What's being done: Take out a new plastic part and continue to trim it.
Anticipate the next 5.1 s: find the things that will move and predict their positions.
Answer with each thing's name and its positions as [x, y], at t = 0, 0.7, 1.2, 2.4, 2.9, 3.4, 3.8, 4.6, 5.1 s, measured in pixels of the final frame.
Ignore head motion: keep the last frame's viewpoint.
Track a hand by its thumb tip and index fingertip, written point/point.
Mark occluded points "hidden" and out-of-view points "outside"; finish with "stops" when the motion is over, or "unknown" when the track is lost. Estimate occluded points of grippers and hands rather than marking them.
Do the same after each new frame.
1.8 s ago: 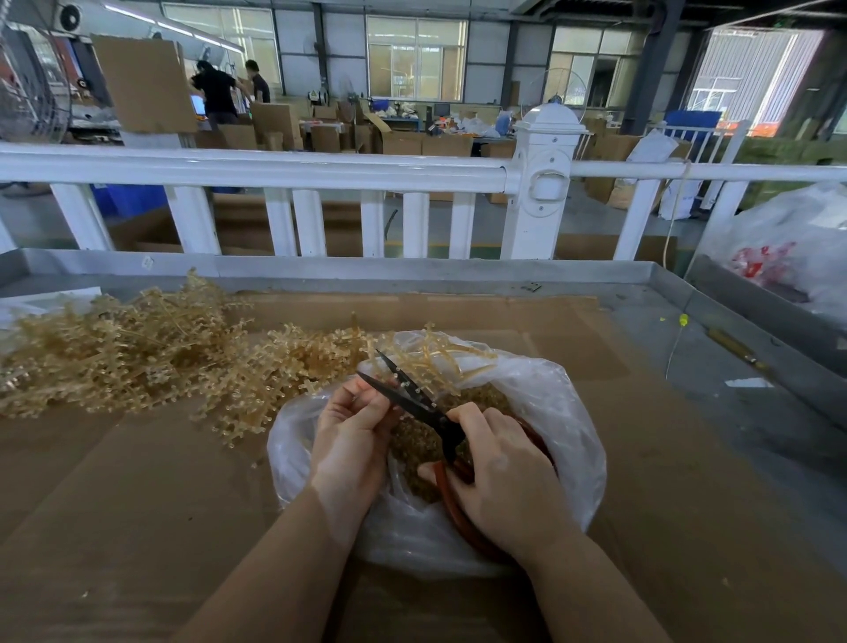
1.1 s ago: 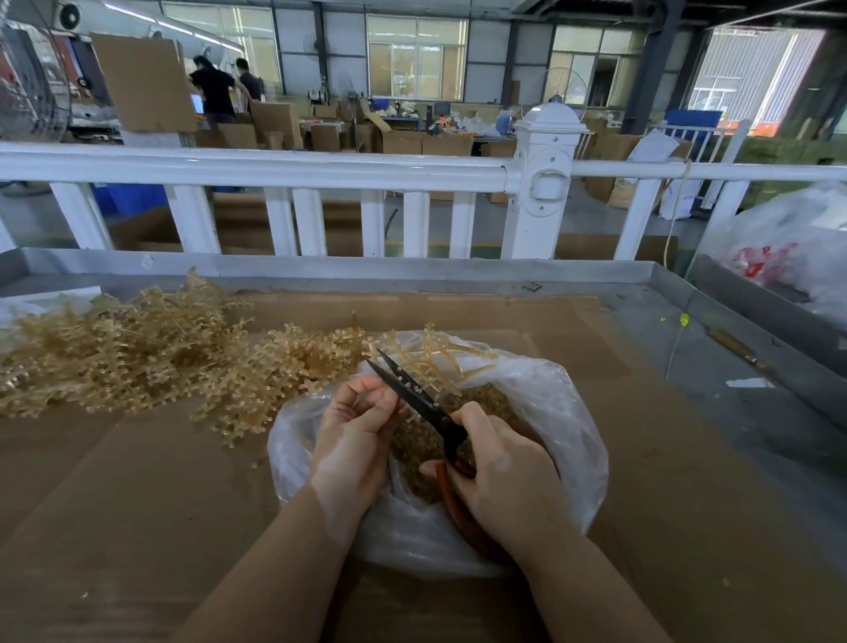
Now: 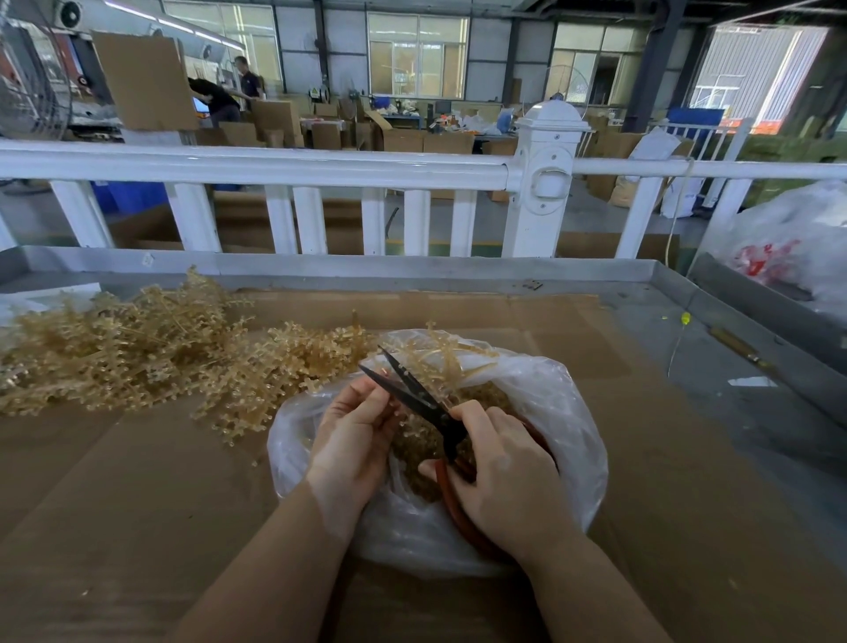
gold plastic sprig: [404, 407] [413, 410] [405, 404] [419, 414] [418, 415] stops
left hand: [388, 390]/[393, 379] [402, 394]/[406, 390] [389, 391]/[397, 381] [411, 403]/[413, 390] [412, 400]/[416, 390] [412, 400]/[412, 391] stops
right hand: [420, 456]/[446, 410] [423, 451]/[447, 408] [420, 456]/[446, 408] [430, 444]/[450, 406] [430, 441]/[448, 410] [431, 444]/[451, 410] [423, 442]/[445, 403] [431, 446]/[446, 403] [428, 448]/[447, 411]

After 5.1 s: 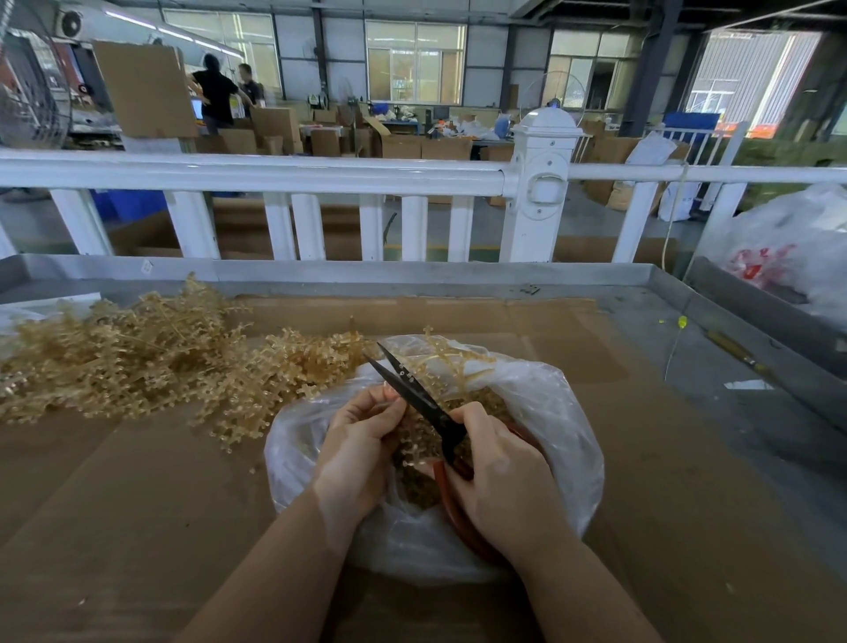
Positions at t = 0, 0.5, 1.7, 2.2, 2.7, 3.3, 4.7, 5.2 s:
left hand: [410, 408]/[408, 401] [408, 404]/[404, 394] [393, 393]/[398, 386] [381, 395]/[381, 379] [393, 395]/[388, 380] [395, 399]/[384, 381] [392, 400]/[385, 388] [394, 400]/[391, 389]

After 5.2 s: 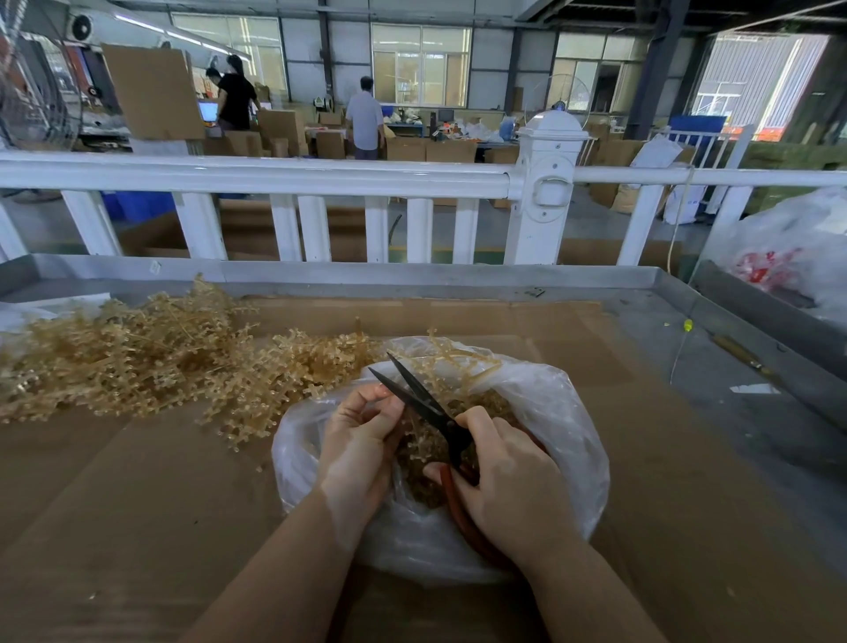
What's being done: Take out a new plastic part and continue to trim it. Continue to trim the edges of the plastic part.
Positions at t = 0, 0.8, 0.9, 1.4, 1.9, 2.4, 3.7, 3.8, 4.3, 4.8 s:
red-handled scissors with black blades: [451, 430] [451, 433] [451, 434] [452, 434] [451, 434] [458, 380] [481, 382] [476, 383] [469, 392] [470, 409]
gold plastic sprig: [409, 412] [405, 411] [405, 411] [405, 410] [405, 409] [414, 395] [432, 396] [428, 397] [410, 400] [384, 396]
left hand: [399, 401]/[397, 390] [398, 402]/[402, 386] [398, 403]/[402, 385] [398, 403]/[402, 388] [402, 401]/[404, 395] [406, 391]/[402, 386] [442, 399]/[440, 403] [448, 404]/[440, 409] [449, 406]/[434, 404] [422, 408]/[404, 396]
right hand: [421, 461]/[449, 417] [421, 463]/[447, 422] [422, 463]/[448, 425] [426, 463]/[448, 425] [424, 461]/[446, 421] [438, 409]/[447, 376] [465, 406]/[464, 367] [460, 409]/[460, 375] [447, 411]/[451, 382] [445, 437]/[468, 398]

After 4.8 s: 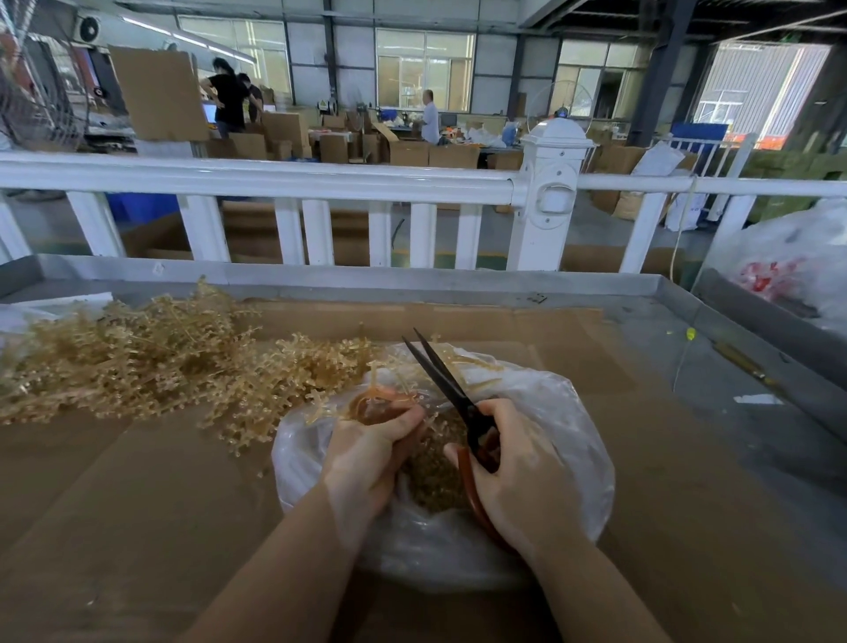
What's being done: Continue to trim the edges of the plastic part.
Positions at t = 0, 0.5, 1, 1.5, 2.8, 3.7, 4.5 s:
red-handled scissors with black blades: [472, 416] [466, 425] [463, 429] [461, 430] stops
gold plastic sprig: [386, 402] [363, 382] [355, 377] [360, 383] [361, 386] [363, 387] [372, 400]
left hand: [425, 414]/[407, 403] [395, 381]/[379, 366] [388, 377]/[372, 362] [392, 388]/[369, 373] [390, 392]/[378, 380] [392, 393]/[380, 379] [408, 411]/[404, 398]
right hand: [448, 445]/[471, 405] [438, 465]/[461, 419] [436, 467]/[461, 420] [432, 469]/[454, 420] [432, 471]/[451, 429] [426, 466]/[455, 441] [428, 464]/[452, 430]

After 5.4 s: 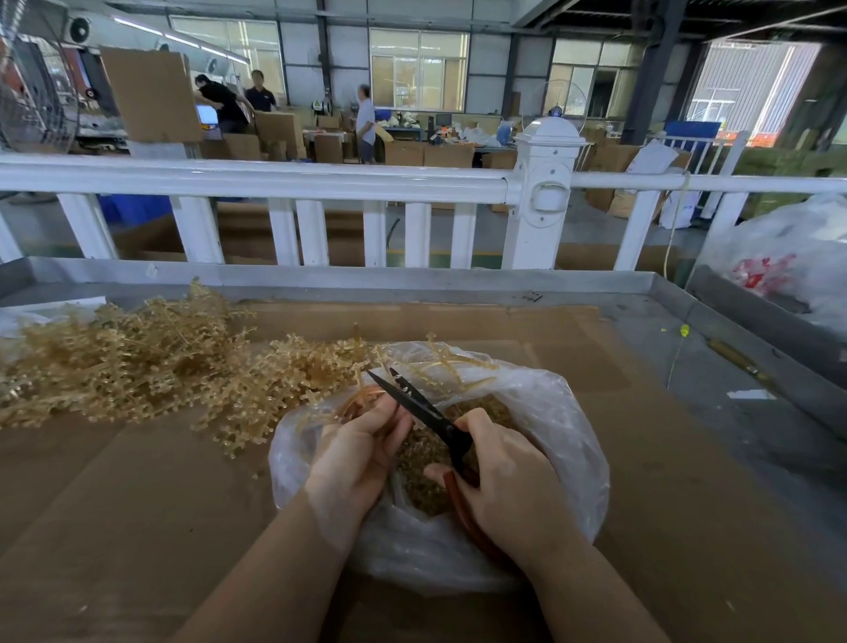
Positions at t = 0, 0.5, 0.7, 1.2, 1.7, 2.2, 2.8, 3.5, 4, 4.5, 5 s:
gold plastic sprig: [369, 399] [373, 404] [372, 403] [374, 402] [375, 403] [379, 405] [383, 408] [390, 408] [392, 408] [390, 408] [388, 413]
left hand: [400, 402]/[395, 393] [405, 412]/[407, 404] [402, 410]/[398, 399] [405, 410]/[405, 406] [406, 406]/[408, 401] [410, 408]/[410, 403] [400, 398]/[400, 397] [413, 414]/[417, 403] [416, 415]/[420, 407] [414, 413]/[413, 407] [425, 421]/[408, 410]

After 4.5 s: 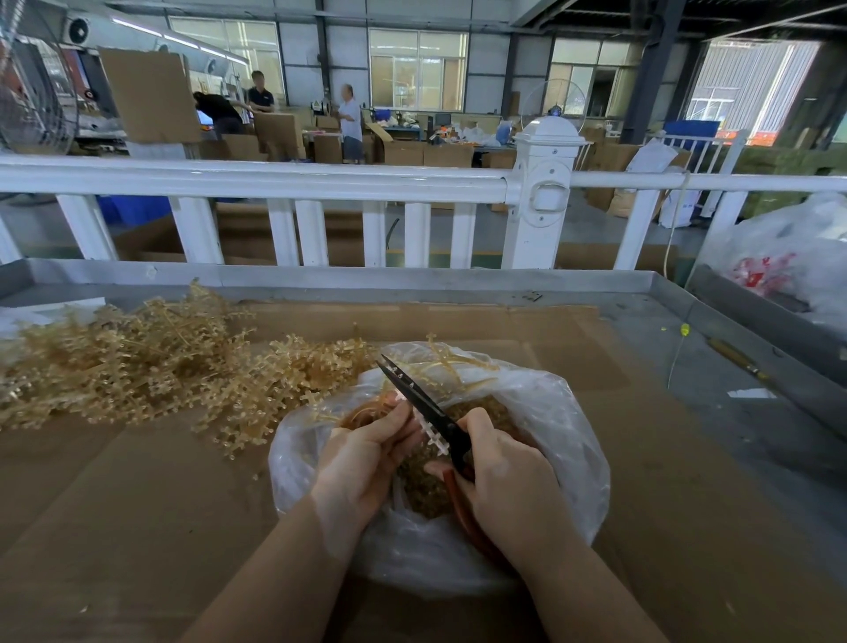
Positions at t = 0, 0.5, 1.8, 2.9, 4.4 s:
gold plastic sprig: [390, 408] [388, 414] [388, 415] [374, 397] [367, 407]
left hand: [414, 413]/[413, 407] [425, 421]/[408, 410] [384, 399]/[404, 398] [392, 402]/[387, 381] [402, 414]/[404, 397]

